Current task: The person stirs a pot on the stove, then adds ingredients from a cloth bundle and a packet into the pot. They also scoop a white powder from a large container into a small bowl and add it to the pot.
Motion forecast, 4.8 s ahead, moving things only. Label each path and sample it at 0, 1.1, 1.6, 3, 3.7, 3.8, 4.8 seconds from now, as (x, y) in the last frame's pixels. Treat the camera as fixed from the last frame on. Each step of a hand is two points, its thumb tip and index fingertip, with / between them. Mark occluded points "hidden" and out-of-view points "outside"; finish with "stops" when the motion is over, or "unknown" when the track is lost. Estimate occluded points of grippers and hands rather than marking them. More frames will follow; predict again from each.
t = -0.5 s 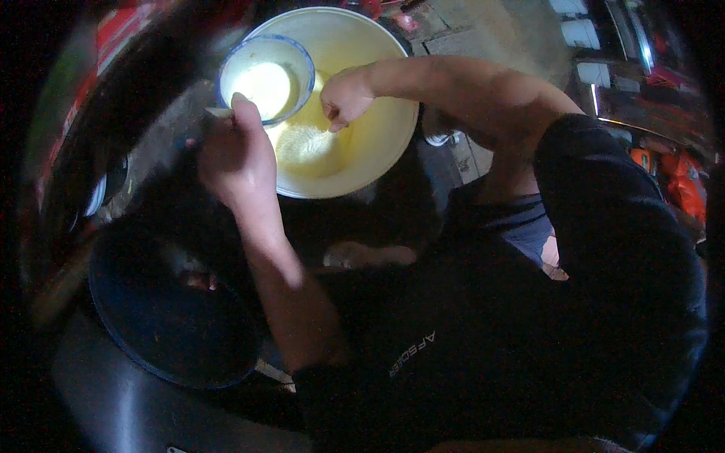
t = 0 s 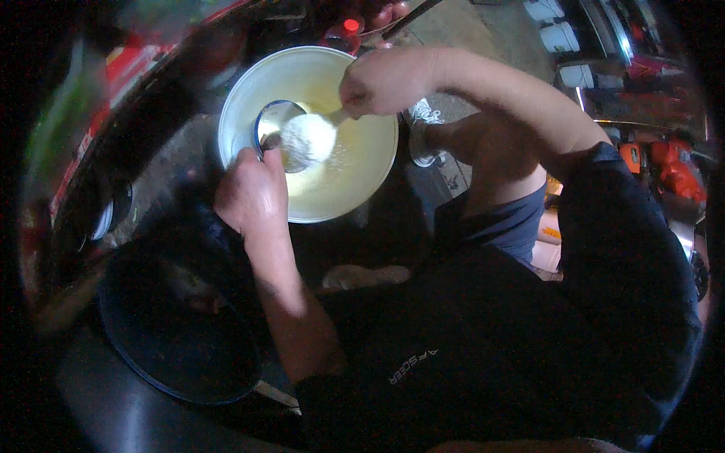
small blue-rimmed bowl: (280, 131) (255, 129) (261, 134) (258, 133) (263, 141) (265, 142) (266, 131)
white plastic scoop: (310, 136) hidden (317, 167) hidden (278, 135) (264, 132) (298, 180)
left hand: (268, 141)/(255, 166) (239, 141)/(243, 163) (245, 146)/(241, 176) (238, 149)/(241, 175) (242, 149)/(241, 178) (243, 148)/(245, 178) (245, 149)/(254, 170)
right hand: (349, 115)/(357, 110) (317, 159)/(326, 154) (343, 138)/(350, 136) (310, 165)/(314, 161) (337, 125)/(317, 113) (341, 147)/(305, 124) (332, 164)/(335, 161)

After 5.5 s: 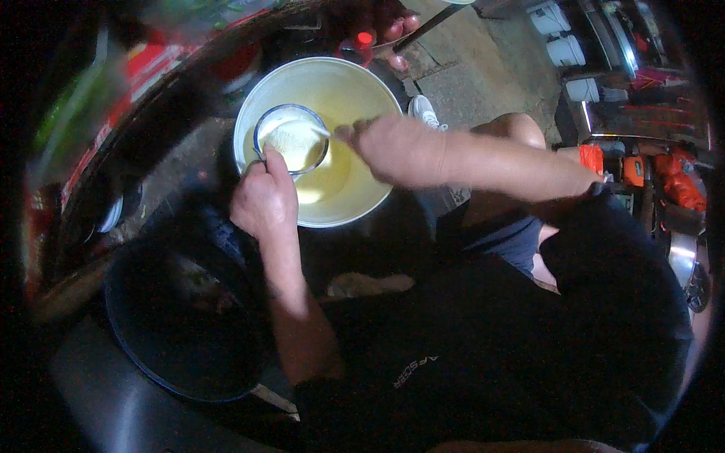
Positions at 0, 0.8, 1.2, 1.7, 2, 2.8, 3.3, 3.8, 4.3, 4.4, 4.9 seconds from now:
small blue-rimmed bowl: (291, 139) (271, 130) (281, 134) (292, 141) (284, 135) (273, 130) (285, 136) (289, 131) (219, 164) (170, 193) (132, 265)
white plastic scoop: (297, 128) (328, 163) (340, 177) (307, 124) (334, 98) (334, 178) (303, 108) (303, 123) (304, 138) (304, 142) hidden
round white bucket lid: hidden hidden hidden hidden hidden hidden outside outside (465, 12) (434, 65) (325, 137)
metal spoon: (229, 172) (222, 180) (250, 167) (242, 165) (237, 164) (232, 167) (249, 164) (241, 193) (167, 264) (137, 306) (125, 361)
left hand: (269, 145)/(270, 176) (244, 148)/(260, 163) (262, 146)/(263, 176) (268, 146)/(272, 176) (260, 145)/(266, 167) (254, 143)/(256, 161) (264, 147)/(271, 171) (261, 153)/(276, 161) (199, 196)/(200, 214) (152, 234)/(166, 245) (119, 316)/(138, 307)
right hand: (373, 158)/(357, 136) (328, 176)/(333, 174) (361, 160)/(364, 156) (383, 143)/(367, 125) (380, 117)/(373, 108) (361, 153)/(361, 151) (389, 145)/(357, 119) (408, 42)/(412, 30) (521, 44)/(509, 42) (515, 88)/(505, 92) (403, 126)/(413, 110)

